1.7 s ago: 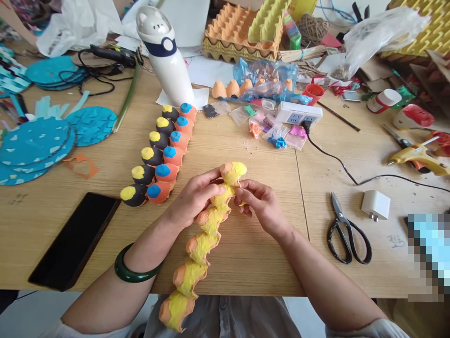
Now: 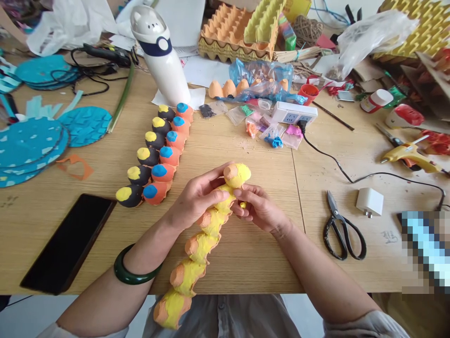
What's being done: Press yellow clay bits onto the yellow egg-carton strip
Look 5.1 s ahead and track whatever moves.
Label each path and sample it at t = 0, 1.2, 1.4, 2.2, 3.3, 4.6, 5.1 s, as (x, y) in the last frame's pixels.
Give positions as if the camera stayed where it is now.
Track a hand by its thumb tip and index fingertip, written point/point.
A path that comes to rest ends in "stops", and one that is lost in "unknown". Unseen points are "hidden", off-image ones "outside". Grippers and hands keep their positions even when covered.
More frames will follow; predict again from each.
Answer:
left hand: (231, 191)/(238, 164) (230, 191)/(239, 167) (229, 190)/(237, 168) (228, 183)/(232, 160) (224, 180)/(227, 159) (227, 189)/(237, 169) (225, 183)/(238, 169)
right hand: (231, 191)/(237, 199) (234, 189)/(240, 204) (231, 193)/(237, 204) (224, 190)/(234, 204) (236, 197)/(220, 186) (227, 188)/(233, 200) (227, 191)/(232, 199)

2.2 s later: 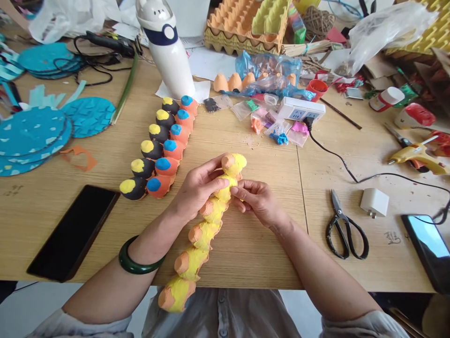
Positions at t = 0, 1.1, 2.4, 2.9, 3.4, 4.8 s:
yellow and orange egg-carton strip: (207, 225) (206, 224) (203, 229) (206, 229) (199, 231) (211, 225)
left hand: (233, 179)/(237, 155) (229, 175)/(232, 154) (231, 185)/(242, 165) (230, 179)/(242, 165) (228, 184)/(238, 171) (224, 169)/(227, 154)
right hand: (229, 185)/(237, 200) (240, 193)/(225, 181) (232, 184)/(237, 196) (232, 186)/(236, 195) (230, 185)/(235, 200) (249, 172)/(249, 168)

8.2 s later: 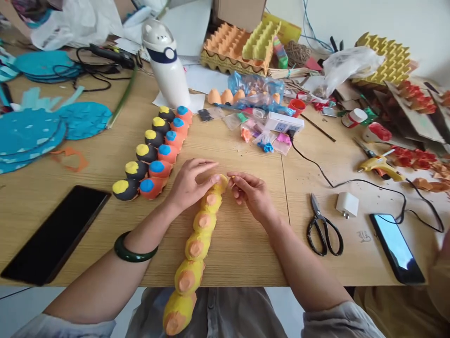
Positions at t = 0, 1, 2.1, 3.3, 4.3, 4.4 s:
small lump of yellow clay: (238, 185) (232, 185) (229, 180) hidden hidden hidden
left hand: (221, 174)/(221, 165) (227, 183)/(234, 181) (229, 184)/(228, 178) (227, 182)/(229, 184) (219, 173)/(220, 170) (220, 175)/(222, 172)
right hand: (234, 177)/(229, 176) (232, 179)/(224, 171) (232, 178)/(230, 178) (229, 179)/(228, 185) (236, 174)/(233, 181) (236, 175)/(232, 177)

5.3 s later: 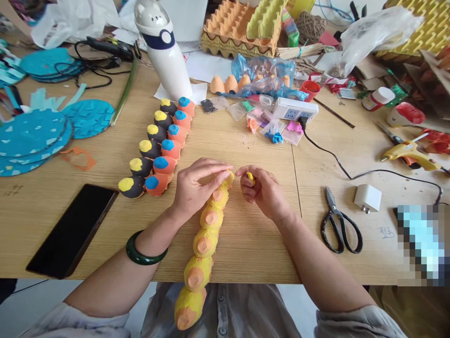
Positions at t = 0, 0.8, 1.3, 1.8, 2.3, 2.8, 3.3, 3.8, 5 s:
yellow and orange egg-carton strip: (207, 234) (207, 234) (207, 234) (207, 234) (207, 234) (207, 234) (207, 233) (208, 233) (215, 241)
left hand: (227, 172)/(234, 169) (232, 180)/(240, 179) (231, 174)/(240, 170) (232, 178)/(243, 170) (232, 176)/(242, 170) (230, 172)/(241, 170) (226, 168)/(237, 164) (230, 175)/(228, 162) (226, 163)/(226, 158)
right hand: (246, 168)/(240, 176) (243, 165)/(238, 182) (240, 169)/(240, 187) (236, 172)/(239, 191) (238, 170)/(239, 190) (240, 174)/(238, 165) (243, 166)/(243, 173) (241, 169)/(240, 169) (244, 166)/(240, 171)

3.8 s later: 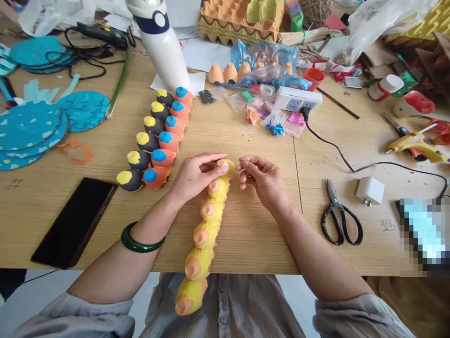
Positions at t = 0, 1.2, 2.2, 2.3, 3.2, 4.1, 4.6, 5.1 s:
yellow and orange egg-carton strip: (208, 225) (214, 233) (204, 237) (204, 236) (208, 233) stops
left hand: (229, 168)/(228, 155) (225, 155)/(226, 150) (232, 174)/(234, 156) (232, 173)/(233, 152) (231, 168)/(235, 154) (227, 176)/(236, 155) (231, 166)/(235, 156) (233, 175)/(235, 156)
right hand: (241, 161)/(240, 161) (243, 158)/(239, 163) (230, 169)/(229, 183) (231, 171)/(228, 180) stops

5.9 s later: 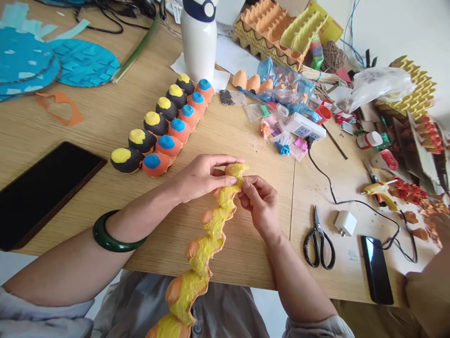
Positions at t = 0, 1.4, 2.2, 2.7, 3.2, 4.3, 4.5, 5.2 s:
yellow and orange egg-carton strip: (207, 239) (208, 239) (211, 237) (215, 235) (211, 236) (209, 234) (216, 231) (225, 213)
left hand: (242, 182)/(245, 163) (240, 164)/(246, 163) (238, 178)/(248, 161) (243, 177)/(247, 157) (244, 178)/(248, 159) (243, 180)/(243, 160) (246, 175)/(242, 154) (251, 161)/(245, 141)
right hand: (243, 180)/(238, 184) (243, 178)/(239, 184) (245, 178)/(241, 184) (240, 180)/(240, 185) (245, 181)/(246, 192) (239, 180)/(234, 187) (247, 175)/(237, 184) (262, 167)/(253, 167)

